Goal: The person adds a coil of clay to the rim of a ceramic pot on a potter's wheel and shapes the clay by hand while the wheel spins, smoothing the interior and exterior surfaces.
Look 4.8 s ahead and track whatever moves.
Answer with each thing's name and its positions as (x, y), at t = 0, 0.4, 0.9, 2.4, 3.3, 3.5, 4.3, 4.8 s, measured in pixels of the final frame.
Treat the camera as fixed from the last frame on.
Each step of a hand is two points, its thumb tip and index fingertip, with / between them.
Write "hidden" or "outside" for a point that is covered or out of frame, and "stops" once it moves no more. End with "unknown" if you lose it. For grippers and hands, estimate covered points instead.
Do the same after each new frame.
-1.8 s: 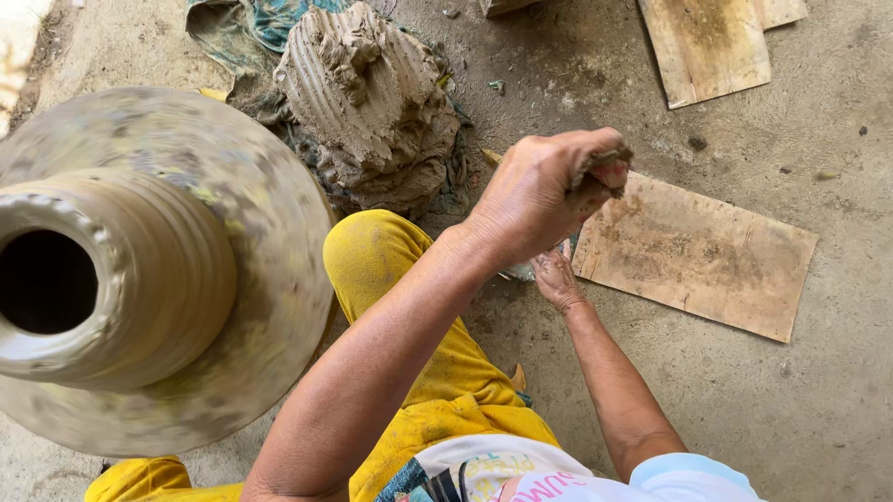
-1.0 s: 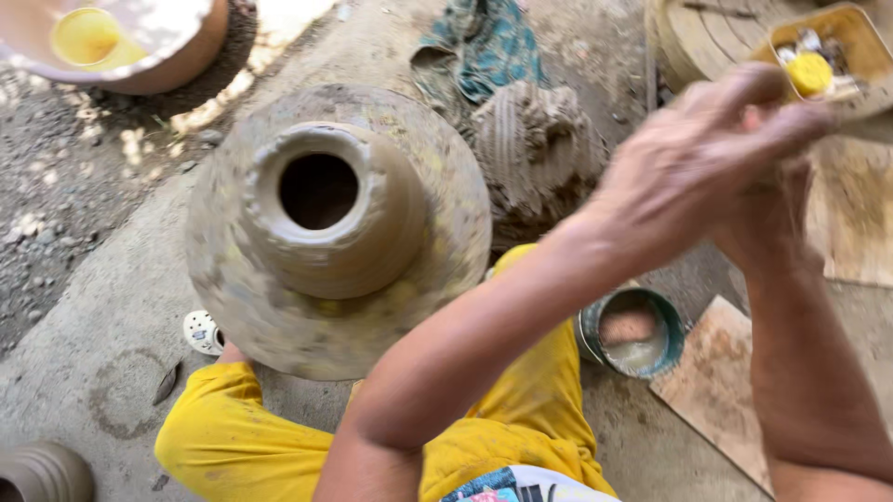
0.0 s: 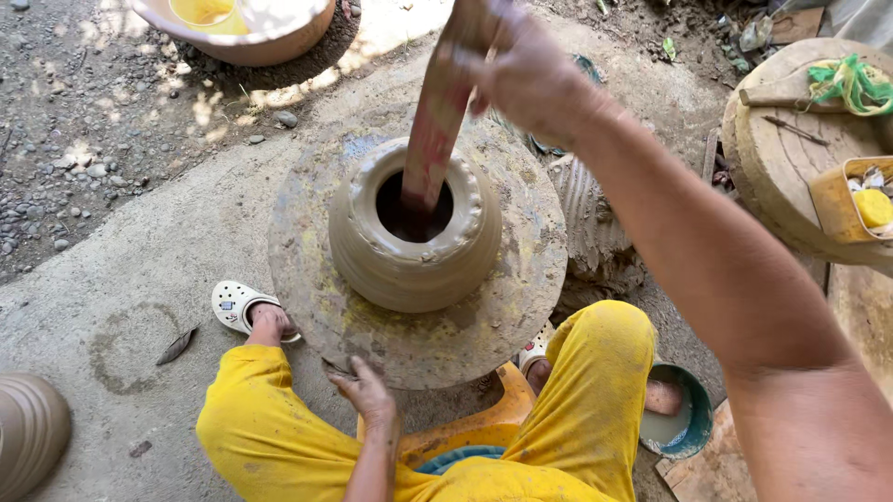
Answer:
reddish wooden paddle: (444, 105) (428, 170) (426, 141) (430, 128) (438, 122) (438, 121) (433, 123) (440, 117)
left hand: (355, 352)/(314, 361) (312, 262)/(262, 248) (359, 334)/(312, 350) (396, 371)/(420, 397) (495, 420)/(488, 398) (493, 421)/(487, 401) (482, 430)/(484, 402) (286, 266)/(233, 278)
right hand: (446, 61)/(440, 57) (417, 202)/(416, 101) (447, 164)/(441, 135) (448, 172)/(447, 137) (460, 152)/(454, 129) stops

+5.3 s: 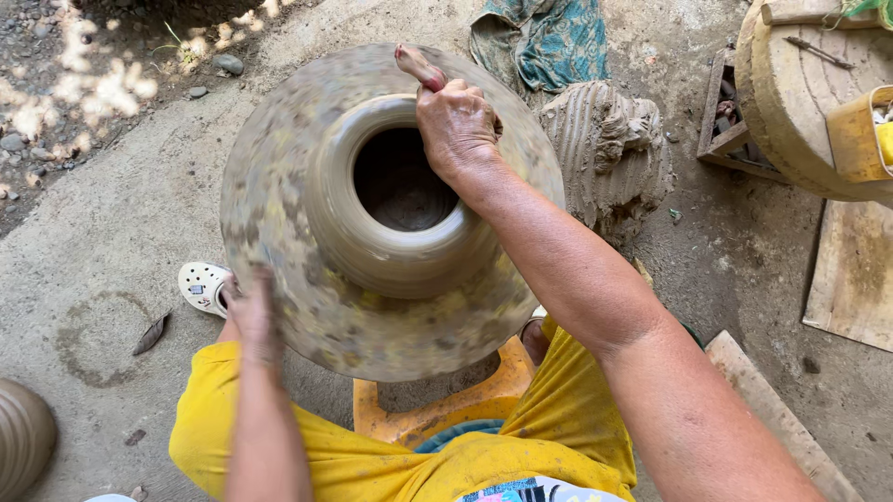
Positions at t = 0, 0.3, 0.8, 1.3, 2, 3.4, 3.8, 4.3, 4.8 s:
left hand: (264, 267)/(252, 261) (284, 299)/(240, 300) (452, 368)/(451, 376) (483, 405)/(475, 382) (484, 406)/(474, 384) (363, 344)/(310, 367) (272, 258)/(257, 251) (482, 392)/(475, 368) (488, 401)/(478, 375)
right hand: (447, 108)/(443, 87) (449, 119)/(445, 94) (438, 137)/(437, 93) (445, 119)/(445, 94) (436, 115)/(433, 89) (437, 115)/(435, 92) (437, 121)/(434, 89) (443, 126)/(443, 92) (441, 118)/(441, 86)

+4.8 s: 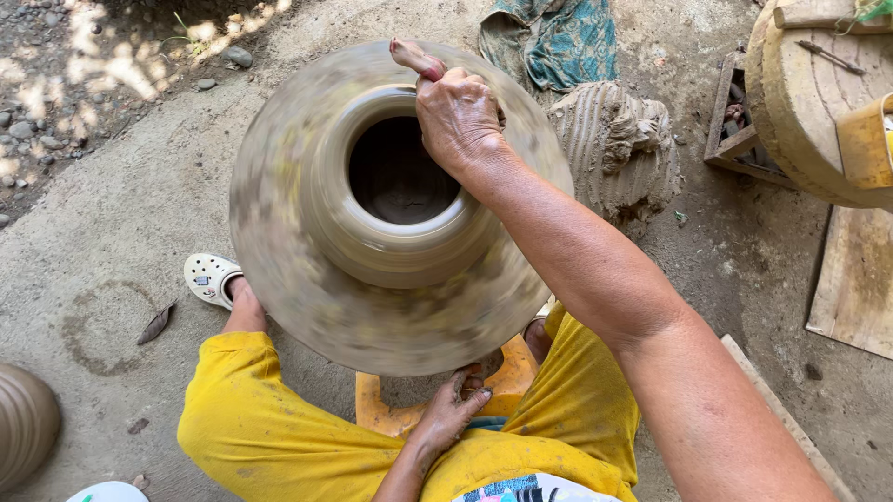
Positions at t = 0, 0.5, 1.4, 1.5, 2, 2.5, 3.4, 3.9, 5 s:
left hand: (488, 395)/(477, 368) (484, 400)/(478, 366) (477, 387)/(475, 388) (484, 396)/(478, 384) (377, 345)/(382, 340) (384, 345)/(384, 348) (476, 396)/(465, 374) (476, 397)/(466, 372) (482, 383)/(474, 365)

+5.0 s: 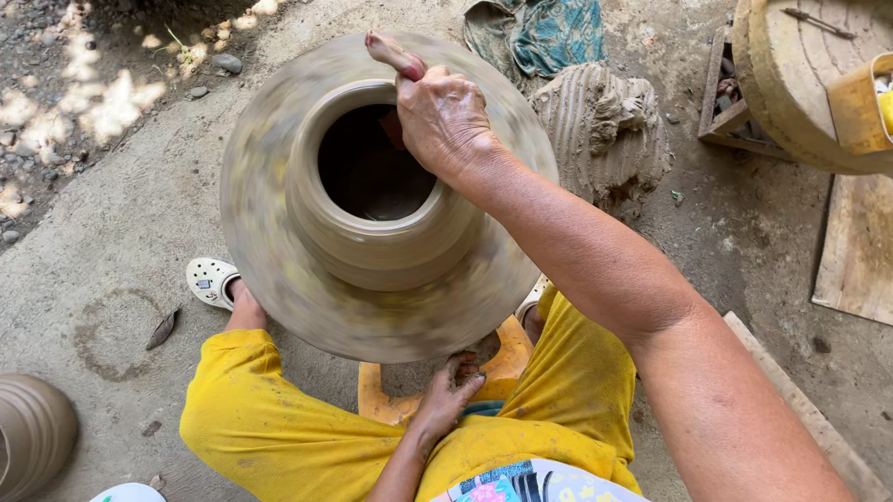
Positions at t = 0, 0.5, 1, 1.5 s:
potter's wheel: (389, 198) (381, 199) (389, 199) (408, 192)
wet clay pot: (384, 183) (387, 175) (381, 176) (419, 168)
reddish wooden paddle: (400, 64) (407, 58) (409, 63) (454, 74)
left hand: (481, 378)/(473, 360) (479, 381)/(470, 363) (486, 377)/(474, 358) (504, 371)/(490, 350)
right hand: (422, 107)/(429, 76) (425, 105)/(433, 78) (441, 85)/(416, 23) (436, 111)/(463, 74)

